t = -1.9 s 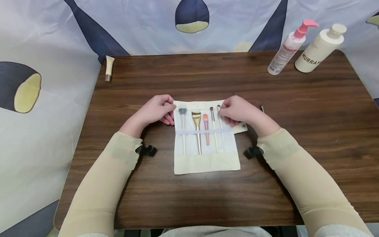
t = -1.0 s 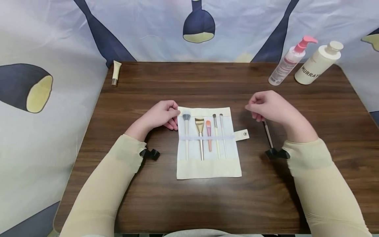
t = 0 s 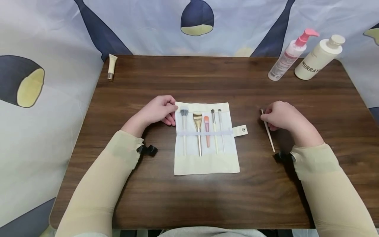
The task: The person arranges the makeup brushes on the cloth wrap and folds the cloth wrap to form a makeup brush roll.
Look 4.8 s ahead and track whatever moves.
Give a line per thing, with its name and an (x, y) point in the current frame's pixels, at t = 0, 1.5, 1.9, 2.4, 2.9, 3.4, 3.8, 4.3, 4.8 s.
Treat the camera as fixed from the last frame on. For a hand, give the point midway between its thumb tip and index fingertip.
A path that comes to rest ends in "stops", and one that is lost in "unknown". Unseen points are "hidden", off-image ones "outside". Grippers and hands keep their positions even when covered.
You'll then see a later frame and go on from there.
thin beige makeup brush with dark tip: (268, 131) (233, 110) (229, 118) (229, 126) (229, 128) (229, 131) (228, 134) stops
right hand: (260, 118) (232, 96) (226, 105) (224, 114) (223, 114) (224, 118) (222, 121) (223, 122) (226, 121)

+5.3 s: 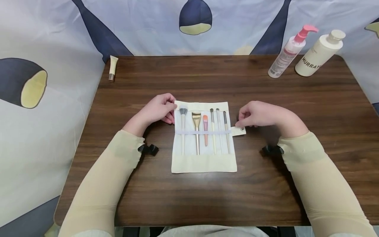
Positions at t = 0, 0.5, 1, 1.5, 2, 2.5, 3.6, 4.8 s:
cream cloth brush wrap: (204, 137) (212, 138) (221, 133) (218, 126) (218, 126) (218, 120) (215, 116) (215, 117)
thin beige makeup brush with dark tip: (227, 132) (232, 126) (232, 111) (215, 103) stops
left hand: (173, 106) (174, 109) (173, 124) (177, 146) (179, 148) (177, 137) (202, 131) (202, 134)
right hand: (236, 126) (239, 123) (231, 101) (216, 91) (244, 139) (245, 134) (244, 119) (230, 129)

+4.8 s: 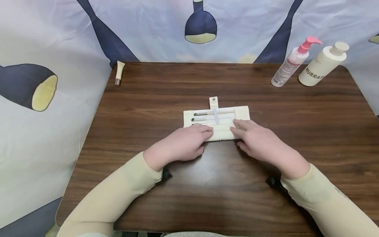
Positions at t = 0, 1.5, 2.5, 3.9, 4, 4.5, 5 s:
left hand: (204, 140) (185, 121) (205, 143) (206, 145) unknown
right hand: (231, 136) (240, 123) (231, 124) (213, 121) (213, 121) stops

